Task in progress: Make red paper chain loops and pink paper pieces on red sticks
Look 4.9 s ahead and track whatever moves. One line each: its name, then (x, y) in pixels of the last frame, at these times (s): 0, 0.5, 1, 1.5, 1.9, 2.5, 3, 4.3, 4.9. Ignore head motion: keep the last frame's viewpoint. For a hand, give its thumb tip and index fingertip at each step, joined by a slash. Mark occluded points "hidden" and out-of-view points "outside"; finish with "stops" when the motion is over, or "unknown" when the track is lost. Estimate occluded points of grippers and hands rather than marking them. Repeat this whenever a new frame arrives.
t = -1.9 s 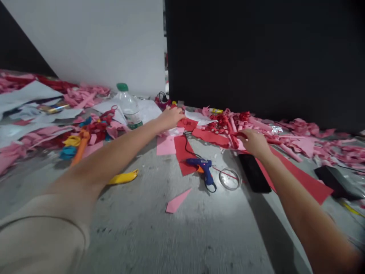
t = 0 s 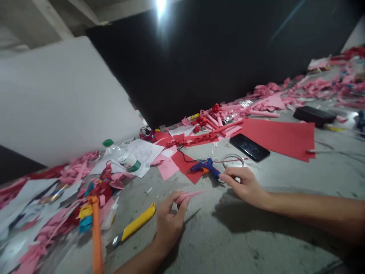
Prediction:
pink kite-shaped paper piece: (187, 196) (190, 207) (196, 204) (201, 207) (203, 206) (202, 207) stops
thin red stick: (230, 160) (230, 160) (230, 160) (231, 157) (235, 141) (232, 170) (200, 206) (193, 228) (200, 234)
thin roll of tape: (233, 162) (233, 162) (233, 162) (230, 161) (228, 143) (232, 177) (240, 178) (202, 204) (207, 203)
left hand: (187, 198)/(188, 203) (191, 207)/(191, 207) (197, 211)/(196, 208) (202, 211)/(204, 203) (204, 210)/(205, 204) (206, 217)/(204, 205) (192, 205)/(198, 208) (204, 217)/(203, 210) (204, 220)/(204, 219)
right hand: (220, 174)/(226, 184) (242, 150)/(236, 152) (246, 157)/(242, 159) (240, 153)/(239, 154) (240, 140)/(242, 140) (236, 170)/(239, 170) (226, 219)/(224, 214) (221, 211)/(214, 215) (226, 217)/(217, 221)

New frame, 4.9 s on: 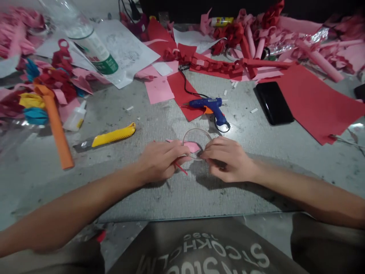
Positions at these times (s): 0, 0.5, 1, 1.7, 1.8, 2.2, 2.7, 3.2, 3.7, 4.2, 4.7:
thin red stick: (178, 165) (179, 163) (178, 160) (176, 169) (176, 167) (174, 172) (181, 164) (147, 130) (174, 147) (166, 144) (178, 155)
thin roll of tape: (197, 144) (197, 143) (197, 143) (204, 140) (203, 140) (204, 138) (206, 136) (243, 109) (248, 104) stops
short white tape strip: hidden hidden hidden hidden hidden hidden hidden hidden (204, 140) (202, 135) (186, 142)
left hand: (187, 157)/(187, 156) (188, 155)/(188, 152) (187, 154)/(188, 150) (196, 159)/(198, 156) (194, 157)/(196, 156) (192, 160)/(192, 159) (191, 153)/(195, 151) (174, 123)/(171, 126) (197, 147)/(198, 147) (168, 129)/(170, 131) (179, 146)/(179, 146)
right hand: (212, 162)/(201, 162) (213, 160)/(202, 161) (213, 162)/(199, 159) (200, 158)/(199, 155) (199, 158)/(199, 155) (203, 153)/(201, 154) (203, 153)/(199, 151) (227, 130)/(224, 128) (215, 142)/(213, 131) (202, 135)/(207, 144) (183, 145)/(187, 146)

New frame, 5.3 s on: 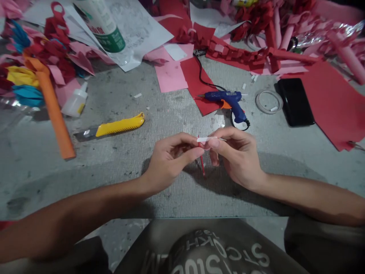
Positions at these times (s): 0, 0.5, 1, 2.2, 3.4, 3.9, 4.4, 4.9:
thin red stick: (202, 158) (203, 155) (208, 160) (208, 165) (206, 171) (198, 153) (205, 152) (208, 152)
short white tape strip: (206, 139) (208, 131) (203, 144) (210, 149) (201, 146) (200, 137) stops
left hand: (205, 151)/(203, 149) (207, 149)/(202, 149) (207, 156)/(207, 155) (208, 157)/(206, 164) (198, 152)/(203, 164) (196, 148)/(200, 155) (195, 139)/(201, 141) (194, 140)/(198, 144)
right hand: (209, 143)/(211, 143) (207, 152)/(214, 136) (205, 147)/(209, 150) (207, 155)/(214, 154) (207, 149)/(204, 146) (199, 162)/(195, 168) (206, 159)/(201, 169) (204, 152)/(198, 154)

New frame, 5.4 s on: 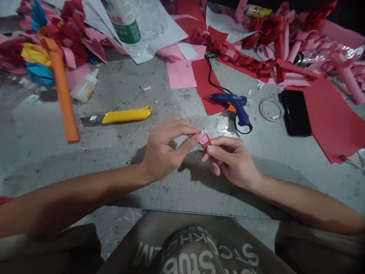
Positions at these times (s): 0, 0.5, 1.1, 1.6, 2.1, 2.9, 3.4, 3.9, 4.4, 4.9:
short white tape strip: (202, 132) (202, 133) (202, 133) (203, 134) (203, 135) (206, 133) (203, 136) (204, 140) (205, 142) (202, 138)
right hand: (208, 147)/(204, 148) (210, 142)/(205, 148) (208, 144)/(207, 148) (207, 145)/(207, 146) (207, 147)/(207, 147) (214, 141)/(211, 148) (210, 143)/(207, 148) (208, 149)/(206, 156) (210, 146)/(207, 154) (212, 144)/(206, 154)

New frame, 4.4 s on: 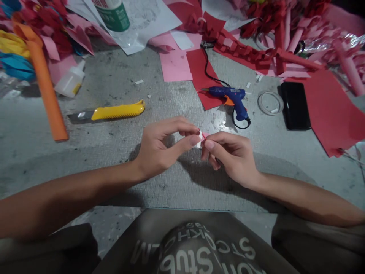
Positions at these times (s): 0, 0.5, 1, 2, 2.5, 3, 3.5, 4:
thin red stick: (208, 145) (206, 143) (205, 144) (207, 161) (208, 160) (210, 162) (210, 158) (211, 162)
short white tape strip: (200, 138) (198, 134) (198, 134) (203, 142) stops
left hand: (200, 138)/(203, 139) (197, 138)/(200, 141) (196, 137)/(202, 138) (205, 147)/(204, 149) (206, 144)/(205, 147) (204, 144)/(205, 148) (203, 145)/(205, 151) (202, 147)/(205, 152)

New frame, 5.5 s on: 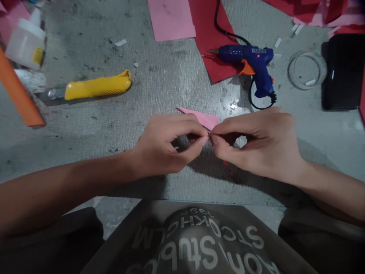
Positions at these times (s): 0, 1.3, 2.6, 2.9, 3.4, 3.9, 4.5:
thin red stick: (220, 153) (219, 159) (213, 140) (220, 139) (215, 138) (216, 138) (217, 133)
short white tape strip: hidden (208, 130) (207, 114) (203, 116) (203, 114) (202, 116) (200, 120)
left hand: (206, 141)/(206, 149) (205, 133)/(208, 138) (206, 117)/(207, 125) (213, 123)/(211, 130) (207, 120)/(208, 128) (207, 123)/(208, 131) (213, 127)/(212, 130)
right hand: (215, 139)/(223, 154) (208, 131)/(213, 136) (209, 139)/(205, 141) (212, 139)/(211, 140) (206, 137)/(208, 135) (199, 139)/(213, 138) (200, 139)/(219, 135)

